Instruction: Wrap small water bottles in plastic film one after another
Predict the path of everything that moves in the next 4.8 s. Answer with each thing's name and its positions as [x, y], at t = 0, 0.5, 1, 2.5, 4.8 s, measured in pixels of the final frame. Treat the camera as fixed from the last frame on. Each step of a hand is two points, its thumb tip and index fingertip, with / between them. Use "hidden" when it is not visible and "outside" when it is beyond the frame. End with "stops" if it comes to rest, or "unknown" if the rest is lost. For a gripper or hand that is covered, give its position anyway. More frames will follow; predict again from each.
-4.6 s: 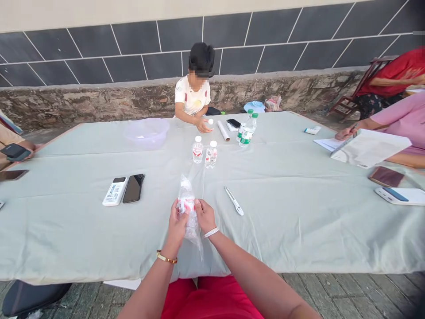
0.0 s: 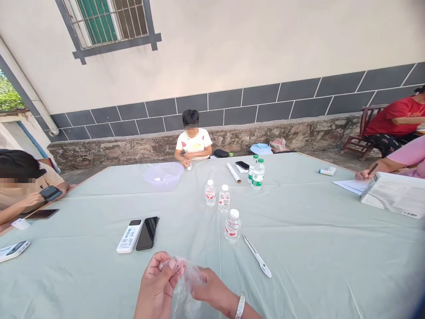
small water bottle with red label: [224, 198] [224, 198] [224, 198] hidden [223, 181]
piece of clear plastic film: [185, 282] [190, 274] [203, 264] [189, 250] hidden
left hand: [175, 257]/[168, 257] [186, 263]/[186, 265] [204, 285]/[213, 281] [188, 252]/[189, 261] unknown
right hand: [192, 298]/[192, 293] [200, 260]/[201, 262] [209, 267]/[203, 265] unknown

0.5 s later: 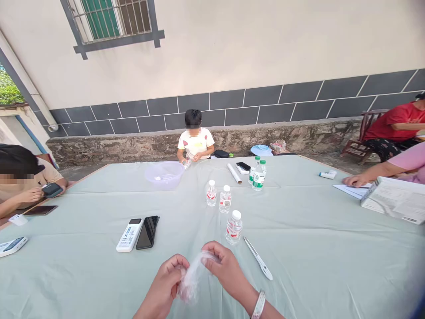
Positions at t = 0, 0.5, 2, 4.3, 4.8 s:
small water bottle with red label: [189, 162] [189, 162] [189, 162] [189, 162] [178, 159]
small water bottle with red label: [225, 199] [225, 199] hidden [223, 182] [223, 182]
piece of clear plastic film: [192, 276] [204, 265] [189, 251] hidden hidden
left hand: [187, 264]/[188, 267] [205, 287]/[214, 283] [188, 253]/[188, 262] unknown
right hand: [202, 262]/[202, 263] [211, 269]/[204, 267] unknown

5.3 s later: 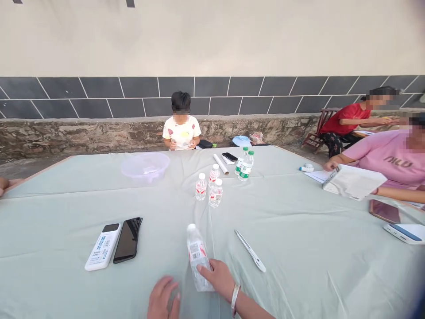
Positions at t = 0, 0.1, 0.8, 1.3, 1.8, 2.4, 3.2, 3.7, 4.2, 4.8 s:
small water bottle with red label: [199, 258] [207, 266] [205, 275] [202, 273] [210, 267] [209, 272] [198, 274] [183, 274] [187, 272] [217, 224]
white utility knife: [251, 252] [251, 252] [209, 234] [246, 312] [256, 244] stops
piece of clear plastic film: [201, 268] [206, 272] [197, 279] [197, 276] [209, 281] [206, 273] [209, 284] [201, 279] [196, 274] [165, 311]
right hand: [197, 263]/[204, 274] [201, 268]/[209, 282] [218, 242]/[215, 239] [254, 310]/[243, 304] [200, 238]/[203, 228] [208, 259]/[205, 249] [236, 298]/[219, 287] [214, 266]/[207, 265] [177, 273]/[182, 255] [208, 232]/[213, 219]

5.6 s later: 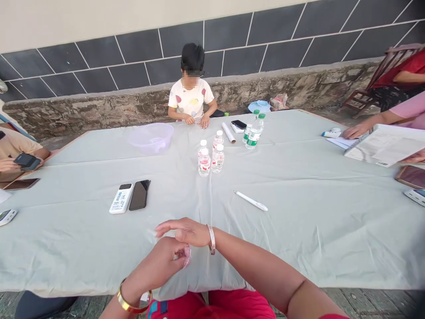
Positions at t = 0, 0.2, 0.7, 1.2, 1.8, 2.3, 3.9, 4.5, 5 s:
piece of clear plastic film: [186, 255] [166, 250] [182, 232] [195, 243] [194, 232] [202, 218] hidden hidden hidden
translucent purple plastic basin: [151, 137] [151, 137] [151, 137] [151, 137] [151, 137] [151, 137] [147, 148] stops
left hand: [182, 257]/[183, 265] [164, 231]/[161, 235] [166, 227]/[162, 232] [180, 275]/[184, 251] [189, 225]/[191, 231] [201, 239]/[208, 229] [159, 160]/[156, 157] [207, 191]/[203, 185] [207, 174]/[198, 171]
right hand: [176, 235]/[163, 238] [172, 280]/[168, 266] [200, 233]/[196, 235] [210, 225]/[210, 221] [197, 223]/[200, 222] [208, 212]/[198, 208] unknown

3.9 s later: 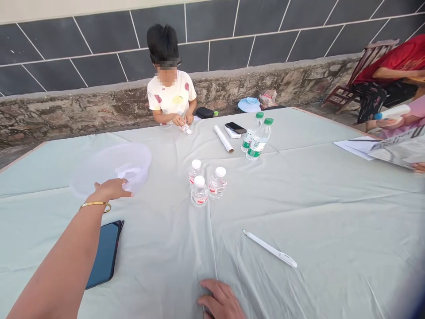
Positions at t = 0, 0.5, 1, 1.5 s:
small water bottle with red label: [217, 183] [217, 183] [218, 174] [213, 160]
small water bottle with red label: [199, 191] [199, 191] [195, 191] [208, 179]
left hand: [131, 189]/[127, 183] [202, 231]/[196, 220] [201, 201]/[189, 196] [209, 193]/[197, 185]

